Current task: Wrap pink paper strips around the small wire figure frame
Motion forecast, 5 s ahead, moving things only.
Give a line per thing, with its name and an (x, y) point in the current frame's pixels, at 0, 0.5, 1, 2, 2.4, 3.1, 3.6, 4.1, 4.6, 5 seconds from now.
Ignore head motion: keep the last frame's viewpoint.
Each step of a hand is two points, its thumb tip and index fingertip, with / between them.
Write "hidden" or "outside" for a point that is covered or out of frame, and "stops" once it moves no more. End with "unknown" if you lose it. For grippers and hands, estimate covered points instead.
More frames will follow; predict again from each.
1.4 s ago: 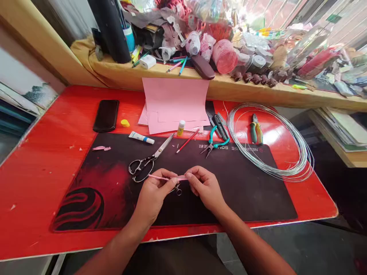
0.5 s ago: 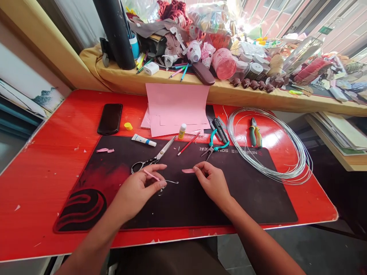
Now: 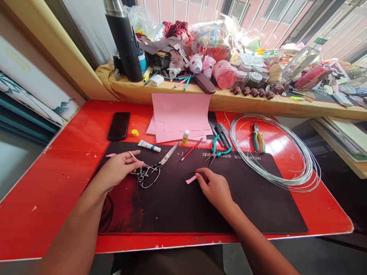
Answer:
yellow glue stick: (185, 137) (185, 137) (186, 135) (210, 174) (205, 179) (198, 176) (205, 174) (196, 178) (201, 175) (213, 174)
left hand: (147, 161)/(143, 159) (139, 151)/(135, 144) (188, 140)/(187, 137) (187, 190)/(196, 185) (187, 193)/(194, 183) (183, 195)/(190, 185) stops
right hand: (198, 174)/(196, 172) (198, 175)/(195, 174) (201, 173)/(197, 174) (207, 174)/(207, 171) (198, 177)/(201, 178) (192, 176)/(196, 175) (198, 173)/(202, 173) (190, 177)/(193, 177) (194, 175)/(198, 174) (206, 172)/(209, 173)

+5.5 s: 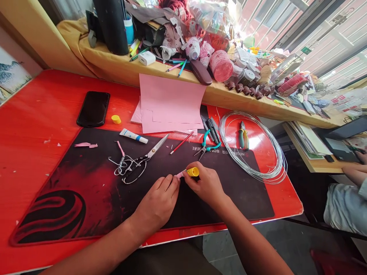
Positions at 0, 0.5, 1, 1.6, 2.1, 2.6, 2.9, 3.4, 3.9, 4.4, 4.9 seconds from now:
yellow glue stick: (192, 173) (198, 167) (200, 168) (194, 171) (195, 172) (192, 170) (198, 167) (194, 167) (207, 171) (213, 171) (213, 171)
left hand: (171, 193)/(180, 180) (171, 194)/(180, 180) (171, 194)/(181, 180) (171, 194)/(180, 180) (170, 193)/(180, 180) (171, 194)/(179, 180) (170, 194)/(180, 180) (171, 194)/(180, 181) (173, 191)/(184, 181) (179, 182)/(189, 172) (182, 180)/(186, 176)
right hand: (185, 171)/(188, 171) (192, 166)/(194, 166) (193, 166)/(196, 167) (187, 170)/(189, 170) (187, 171)/(189, 170) (185, 169)/(188, 169) (192, 166)/(194, 166) (187, 166)/(189, 166) (204, 167)/(204, 169) (214, 165)/(211, 167) (214, 166)/(211, 169)

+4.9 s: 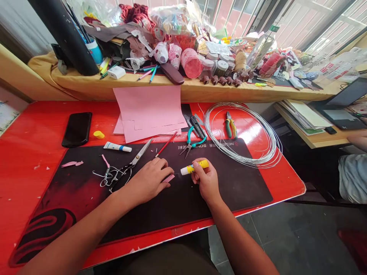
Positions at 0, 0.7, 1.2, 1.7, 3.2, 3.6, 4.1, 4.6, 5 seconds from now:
pink paper strip: (169, 179) (166, 179) (161, 175) (162, 177) (161, 173) (160, 174) (160, 174) (159, 174) (162, 173)
yellow glue stick: (195, 167) (193, 167) (191, 167) (191, 168) (181, 170) (172, 171) (170, 173) (168, 171) (175, 168)
left hand: (168, 181)/(172, 176) (164, 184)/(170, 174) (164, 178)/(156, 173) (158, 172)/(159, 170) (156, 174)/(157, 175) stops
right hand: (194, 161)/(194, 164) (192, 162)/(192, 165) (190, 163)/(191, 165) (189, 164)/(190, 166) (176, 167)/(179, 168) (163, 172)/(165, 170) (162, 172)/(166, 172) (161, 172)/(164, 170) (166, 170)/(170, 169)

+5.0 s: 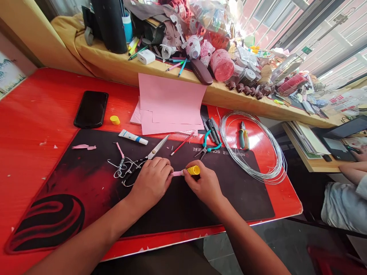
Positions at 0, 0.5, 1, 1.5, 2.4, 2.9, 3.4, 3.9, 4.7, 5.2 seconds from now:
left hand: (171, 172)/(172, 174) (171, 172)/(172, 174) (170, 175)/(177, 174) (171, 178)/(178, 176) stops

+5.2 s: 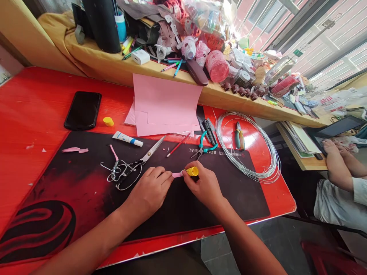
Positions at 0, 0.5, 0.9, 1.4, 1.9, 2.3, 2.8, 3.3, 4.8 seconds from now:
yellow glue stick: (192, 172) (190, 173) (194, 172) (186, 172) (191, 172) (181, 171) (184, 172) (185, 171) (186, 165)
left hand: (168, 181)/(174, 178) (168, 182)/(174, 178) (169, 182)/(173, 180) (169, 182)/(175, 178) (168, 184)/(174, 178) (167, 185)/(173, 180) (166, 186)/(173, 178) (166, 190)/(173, 181) (167, 187)/(171, 182)
right hand: (184, 172)/(187, 171) (183, 172)/(184, 172) (187, 172)/(188, 171) (179, 172)/(181, 171) (184, 172)/(185, 171) (173, 172)/(175, 170) (178, 172)/(180, 171) (178, 172)/(180, 170) (183, 164)/(184, 162)

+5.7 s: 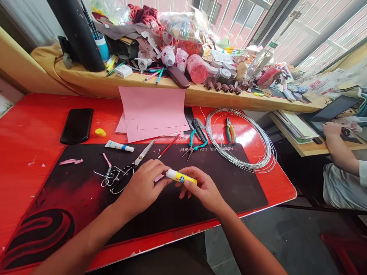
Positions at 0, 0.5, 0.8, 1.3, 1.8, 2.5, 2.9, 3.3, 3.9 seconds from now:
pink paper strip: (159, 177) (163, 174) (162, 175) (162, 174) (162, 176) (166, 179) (162, 183) (162, 183) (160, 184)
yellow glue stick: (182, 178) (188, 174) (203, 157) stops
left hand: (169, 176)/(171, 176) (167, 172)/(167, 166) (162, 175)/(161, 172) (163, 173)/(162, 176) (164, 174)/(161, 179) (164, 180)/(166, 180) (159, 183)/(163, 182) (158, 184)/(162, 183) (155, 187)/(160, 178)
right hand: (183, 181)/(179, 175) (186, 178)/(187, 175) (201, 160)/(201, 155) (200, 158)/(200, 155) (200, 160)/(201, 155) (183, 181)/(181, 181) (169, 180)/(170, 184) (164, 181)/(168, 187) (162, 183)/(167, 188)

